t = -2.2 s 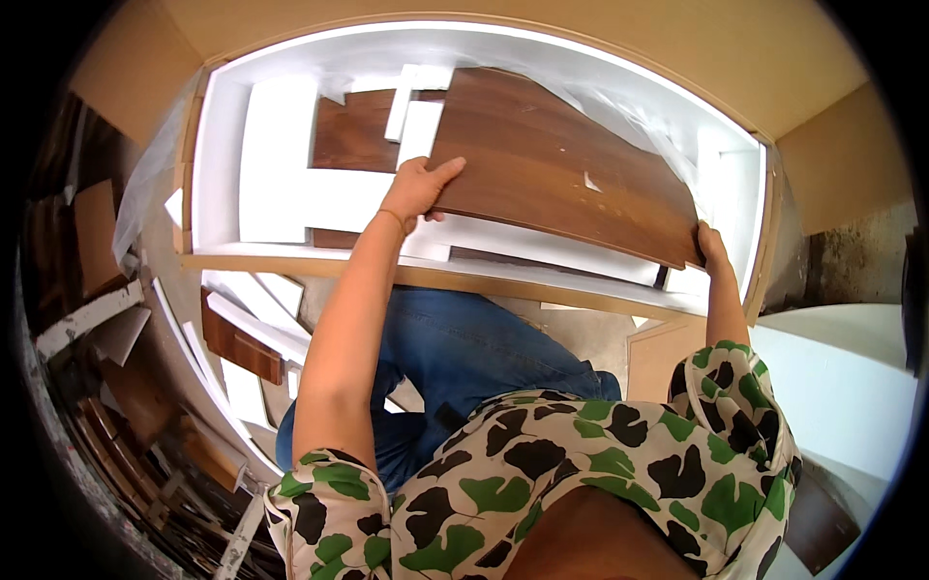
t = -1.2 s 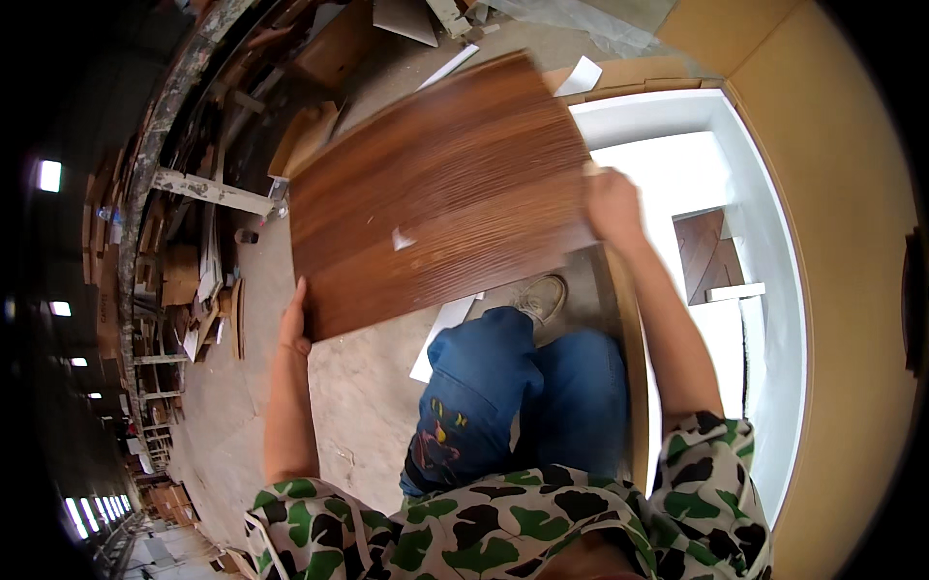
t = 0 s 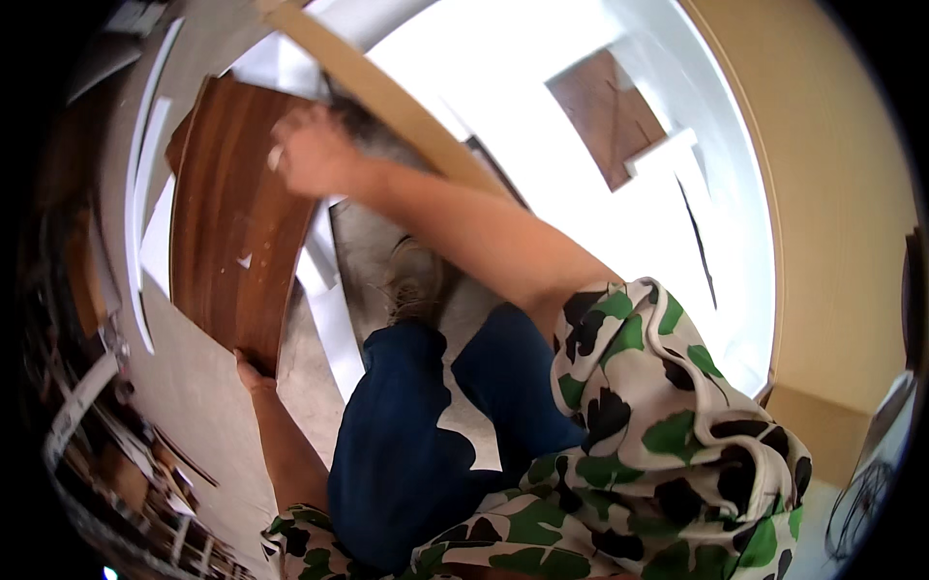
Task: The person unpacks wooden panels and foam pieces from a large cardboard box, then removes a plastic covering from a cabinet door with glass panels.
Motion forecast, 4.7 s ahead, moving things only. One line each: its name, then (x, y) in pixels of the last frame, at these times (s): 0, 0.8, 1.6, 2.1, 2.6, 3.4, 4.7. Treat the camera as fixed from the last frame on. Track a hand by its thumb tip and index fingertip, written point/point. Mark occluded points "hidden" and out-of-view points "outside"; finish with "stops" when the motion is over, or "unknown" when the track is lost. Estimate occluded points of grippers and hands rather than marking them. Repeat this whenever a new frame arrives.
long white foam sheets: (588, 217) (600, 250) (617, 212) (616, 258) (505, 241) (377, 280) (203, 307)
wide white foam sheet: hidden hidden hidden hidden (691, 322) (761, 222) hidden
bunch of small foam strips: (660, 152) (660, 152) (660, 152) (660, 152) (660, 152) (660, 152) (673, 168)
left hand: (237, 345)/(250, 334) (415, 429)/(424, 312) (575, 362)/(571, 336) (577, 355)/(570, 322) (380, 247)/(383, 162) (174, 312)/(200, 192) (189, 411)/(199, 408)
right hand: (292, 155)/(292, 134) (617, 313)/(639, 285) (653, 266)/(693, 222) (660, 314)/(674, 282) (701, 250)/(696, 216) (829, 175)/(803, 133) (671, 194)/(688, 177)

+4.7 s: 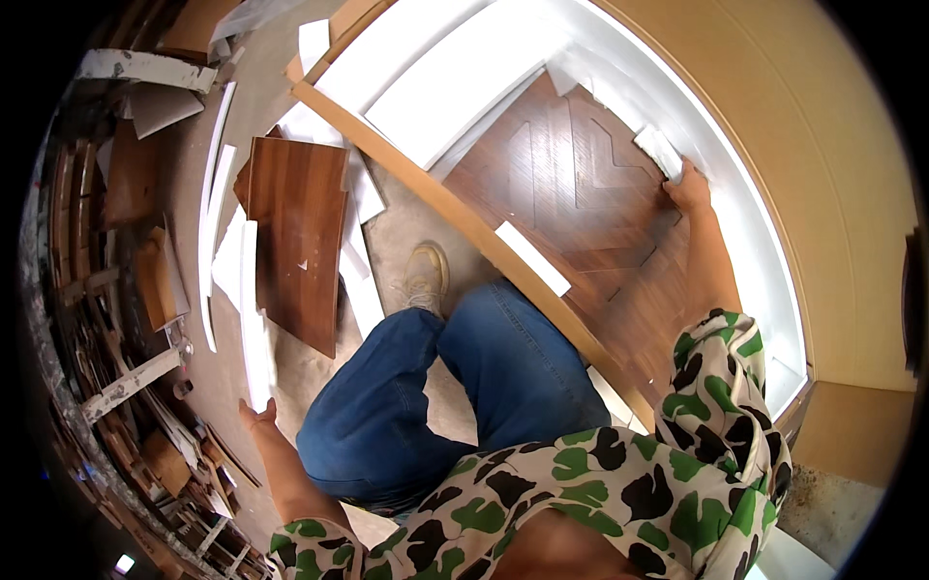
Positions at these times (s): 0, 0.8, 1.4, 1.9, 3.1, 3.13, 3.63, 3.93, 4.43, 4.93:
long white foam sheets: (255, 316) (242, 357) stops
bunch of small foam strips: (659, 152) (572, 234) (567, 214) (230, 266) hidden hidden (277, 225) stops
rough-edged white foam strip: hidden hidden hidden hidden (298, 268) (306, 266) (343, 276) stops
thick white foam block: hidden hidden hidden (739, 405) (721, 372) (727, 363) (290, 213) (269, 179) (353, 125) (332, 129)
left hand: (233, 398)/(244, 400) (513, 385)/(510, 353) (506, 334)/(495, 314) (462, 363)/(466, 354) (480, 326)/(477, 316) (482, 328)/(480, 318) (293, 255)/(283, 240) (279, 280)/(271, 263) (388, 357)/(378, 316) (410, 387)/(405, 342)
right hand: (667, 181)/(682, 161) (564, 243)/(558, 230) (581, 233)/(561, 222) (337, 247)/(338, 225) (719, 361)/(725, 378) (726, 353)/(725, 367) (410, 205)/(401, 192) (358, 168)/(356, 170) (390, 123)/(435, 107) (398, 107)/(362, 77)

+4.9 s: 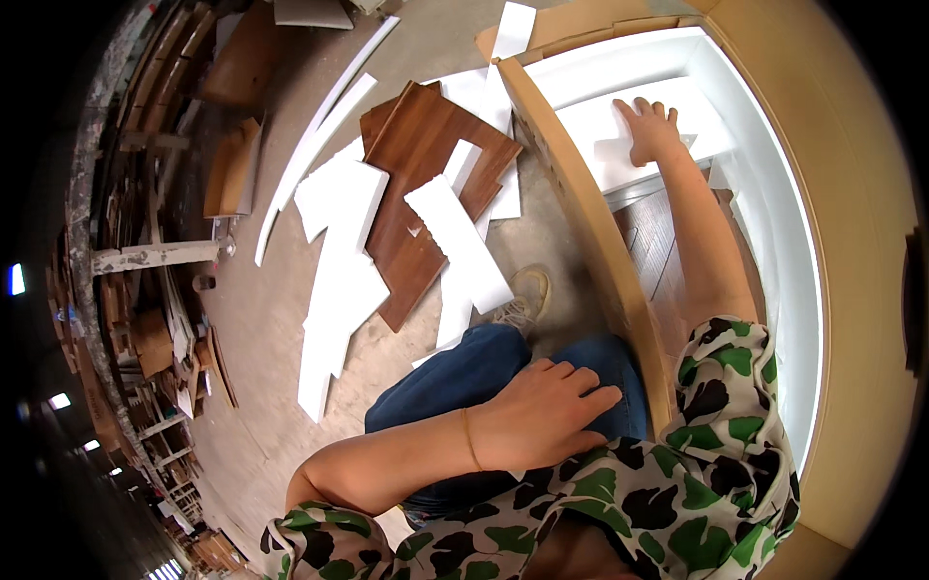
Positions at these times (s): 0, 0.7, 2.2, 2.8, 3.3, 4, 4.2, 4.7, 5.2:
thick white foam block: (639, 145) (387, 155) hidden hidden hidden hidden hidden hidden (386, 233)
long white foam block: (610, 109) (638, 138) (292, 295) hidden hidden hidden hidden hidden (315, 308)
rectangular white foam block: hidden hidden (738, 518) (738, 518) (738, 518) (752, 522) (757, 526) (732, 535) (635, 202)
left hand: (594, 438)/(614, 396) (598, 450)/(625, 403) (615, 443)/(638, 408) (637, 223)/(627, 204) (612, 211)/(601, 180) (615, 212)/(605, 177) (617, 215)/(608, 181) (690, 271)/(682, 258) (587, 249)/(602, 214)
right hand: (642, 149)/(626, 98) (671, 117)/(665, 122) (710, 432)/(707, 439) (682, 467)/(695, 479) (690, 488)/(700, 505) (689, 538)/(686, 540) (698, 553)/(694, 555) outside (749, 366)/(740, 340)

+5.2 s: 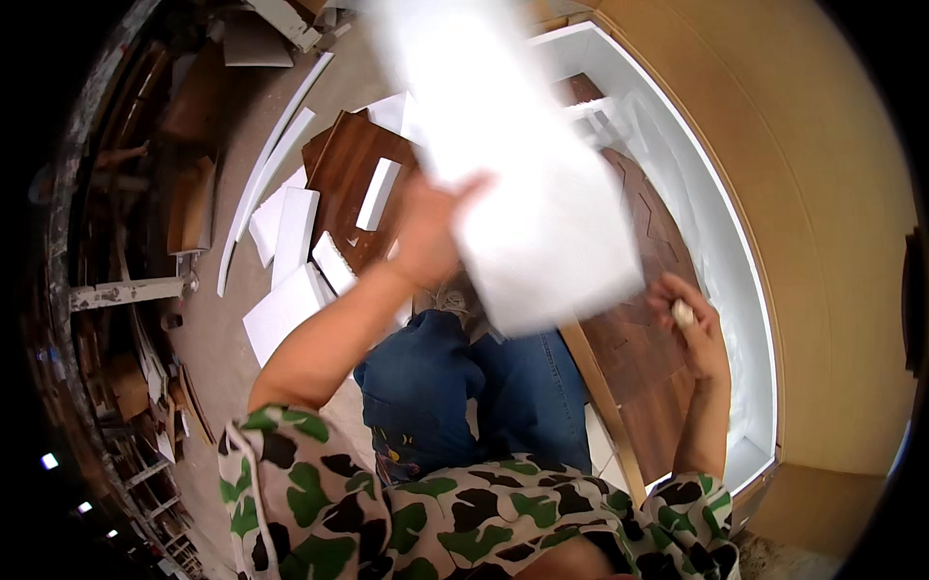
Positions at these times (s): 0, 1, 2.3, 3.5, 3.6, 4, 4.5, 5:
wooden panel with chevron grooves: (631, 283) (599, 262) (523, 214) (311, 252) (329, 254) (385, 233) stops
smooth brown wooden panels: (670, 414) (670, 414) (670, 414) (670, 414) (670, 414) (670, 414) (639, 367) (627, 370)
thin rectangular white foam sheet: hidden hidden hidden (631, 240) (631, 240) (631, 240) (630, 272) (667, 277)
left hand: (473, 223)/(481, 189) (549, 197)/(532, 177) (410, 203)/(406, 219) (281, 322)/(283, 338) (279, 326)/(277, 339) (366, 227)/(365, 221) (599, 296)/(577, 279) (605, 283)/(593, 260)
right hand: (675, 309)/(663, 289) (612, 371)/(609, 380) (695, 287)/(678, 284) (365, 212)/(365, 204) (389, 211)/(382, 203) (691, 367)/(684, 371) (657, 420)/(663, 427) (661, 454)/(648, 474)

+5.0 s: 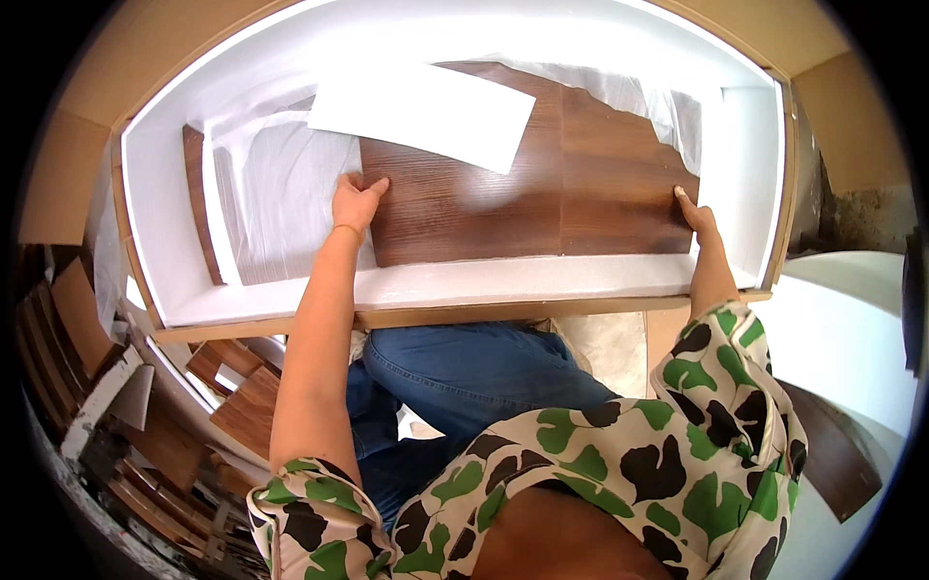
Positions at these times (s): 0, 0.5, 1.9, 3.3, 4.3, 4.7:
smooth brown wooden panels: (530, 181) (533, 182) (216, 473) (279, 431) (252, 418) (252, 418)
thin rectangular white foam sheet: (421, 113) (421, 113) (421, 113) (421, 113) (446, 56) (223, 202)
left hand: (387, 177)/(362, 174) (393, 179)/(386, 176) (241, 513)/(236, 484) (331, 458)/(351, 455) (260, 424)/(256, 419) (240, 400)/(198, 356)
right hand: (676, 187)/(692, 210) (717, 204)/(708, 207) (238, 132)/(272, 120) (268, 409)/(257, 392) (504, 94)/(498, 47) (310, 294)/(266, 259)

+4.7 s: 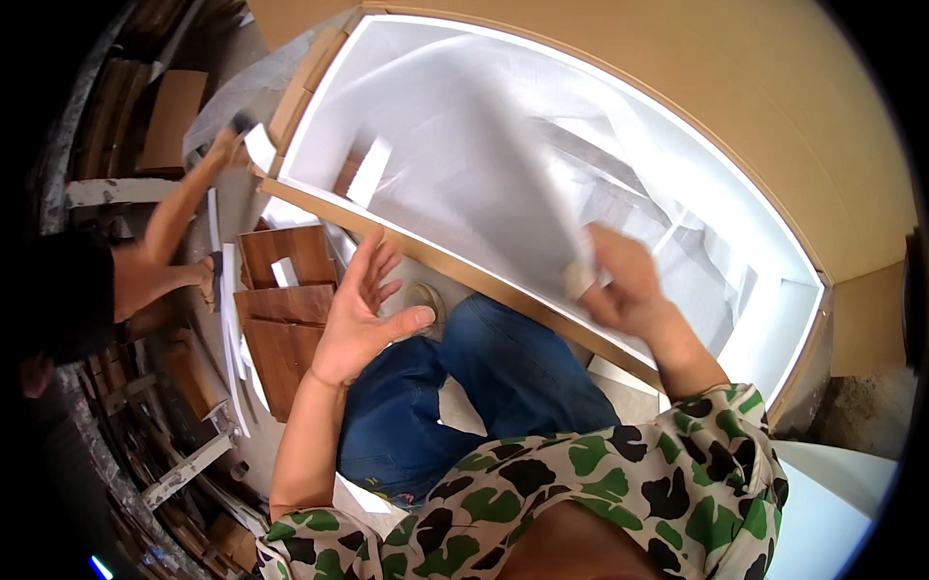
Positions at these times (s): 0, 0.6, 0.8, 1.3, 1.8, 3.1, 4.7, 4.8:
thin rectangular white foam sheet: (530, 174) (276, 389) (285, 388) stops
translucent plastic covering: (530, 196) (546, 207) (562, 264) (539, 353) (527, 347) (438, 280) stops
left hand: (421, 305)/(390, 245) (251, 378)/(228, 385) (343, 295)/(301, 248) (422, 427)/(448, 398) (421, 341)/(428, 328) (374, 209)/(364, 217) (388, 197)/(377, 205) (392, 194)/(380, 204)
right hand: (569, 276)/(560, 236) (629, 160)/(632, 155) (644, 371)/(622, 365) (668, 329)/(677, 310) (635, 413)/(626, 415) (488, 136)/(485, 112) (537, 167)/(538, 149) (573, 174)/(578, 158)

